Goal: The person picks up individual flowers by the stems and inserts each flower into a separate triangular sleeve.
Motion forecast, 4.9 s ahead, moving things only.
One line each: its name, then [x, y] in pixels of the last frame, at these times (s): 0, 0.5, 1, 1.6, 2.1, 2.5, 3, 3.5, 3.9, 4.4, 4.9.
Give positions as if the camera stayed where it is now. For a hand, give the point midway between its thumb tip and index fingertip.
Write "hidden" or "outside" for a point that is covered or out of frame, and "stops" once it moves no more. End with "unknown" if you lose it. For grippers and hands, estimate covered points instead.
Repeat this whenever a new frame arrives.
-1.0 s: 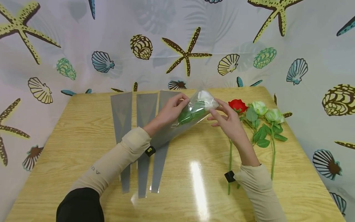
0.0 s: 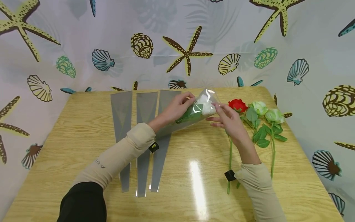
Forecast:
white rose: [197, 112] [195, 83] [187, 60] [191, 101] [194, 96] stops
clear gray triangular sleeve: [170, 127] [175, 110] [188, 99] [198, 132] [198, 138] stops
clear gray triangular sleeve: [163, 145] [163, 145] [163, 145] [163, 145] [150, 141] [157, 141] [151, 139] [154, 147] [166, 139] [177, 132] [183, 135]
left hand: [196, 101] [196, 74] [183, 58] [189, 97] [174, 98] [175, 103] [181, 100] [188, 96] [188, 107] [196, 97] [201, 103]
right hand: [213, 104] [197, 101] [193, 93] [199, 118] [205, 108] [192, 106] [186, 97] [196, 97] [201, 102] [206, 107] [206, 109]

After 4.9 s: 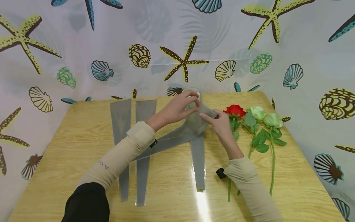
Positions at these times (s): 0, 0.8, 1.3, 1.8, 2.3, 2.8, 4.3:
clear gray triangular sleeve: [168, 139] [168, 139] [167, 140] [166, 143] [157, 131] [156, 131] [153, 131]
left hand: [198, 109] [200, 111] [205, 120] [206, 118] [195, 126] [194, 127] [191, 126]
right hand: [203, 115] [202, 112] [197, 124] [197, 125] [199, 121] [200, 120] [217, 110]

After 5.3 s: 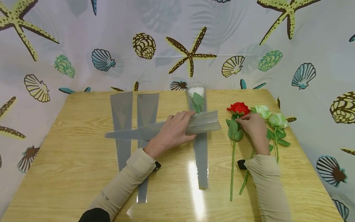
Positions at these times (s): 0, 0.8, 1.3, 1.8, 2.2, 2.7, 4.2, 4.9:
red rose: [237, 120] [262, 97] [313, 97] [301, 92] [291, 89] [262, 89] [218, 98] [212, 98]
left hand: [195, 123] [194, 123] [192, 127] [194, 129] [195, 124] [194, 120] [190, 114] [189, 112]
right hand: [236, 120] [262, 97] [318, 92] unknown

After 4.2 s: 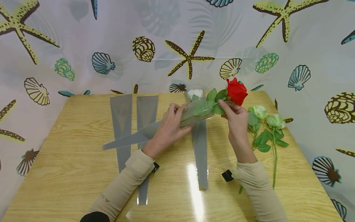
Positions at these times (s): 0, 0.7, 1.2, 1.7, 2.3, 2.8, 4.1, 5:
clear gray triangular sleeve: [155, 130] [155, 129] [153, 129] [153, 127] [152, 128] [150, 128] stops
red rose: [219, 101] [213, 101] [207, 103] [204, 105] [203, 105] [199, 106] [200, 102] [196, 107]
left hand: [190, 116] [189, 114] [188, 114] [189, 113] [182, 107] [179, 105] [176, 101] [177, 103]
right hand: [220, 103] [215, 104] [209, 107] [207, 109] [206, 108] [202, 111] [219, 105] [214, 104]

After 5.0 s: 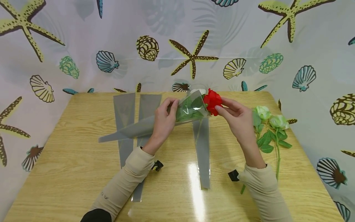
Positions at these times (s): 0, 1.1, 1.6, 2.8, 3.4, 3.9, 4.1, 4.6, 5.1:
clear gray triangular sleeve: [152, 125] [153, 124] [153, 125] [155, 125] [155, 121] [170, 115] [171, 112] [182, 105] [179, 131]
red rose: [199, 107] [194, 108] [191, 110] [190, 115] [197, 117] [205, 107] [205, 98] [199, 72] [168, 92]
left hand: [180, 102] [180, 103] [181, 104] [184, 106] [187, 101] [196, 92] [194, 88] [178, 98] [172, 120]
right hand: [217, 103] [210, 106] [206, 107] [202, 112] [207, 109] [188, 107] [191, 101] [196, 86] [181, 100]

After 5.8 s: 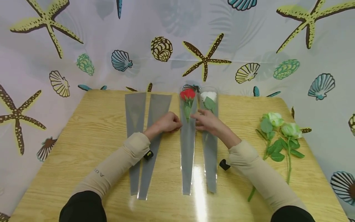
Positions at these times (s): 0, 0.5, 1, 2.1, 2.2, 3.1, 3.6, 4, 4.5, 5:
clear gray triangular sleeve: [154, 146] [154, 144] [158, 144] [179, 140] [181, 139] [191, 136] [195, 137] [198, 138] [197, 140] [213, 133]
left hand: [181, 126] [168, 115] [166, 114] [195, 102] [196, 101] [216, 96] [217, 101] [214, 103] [219, 107] [228, 118]
right hand: [195, 112] [195, 112] [188, 109] [207, 103] [209, 104] [221, 105] [220, 107] [223, 103] [219, 107] [215, 119]

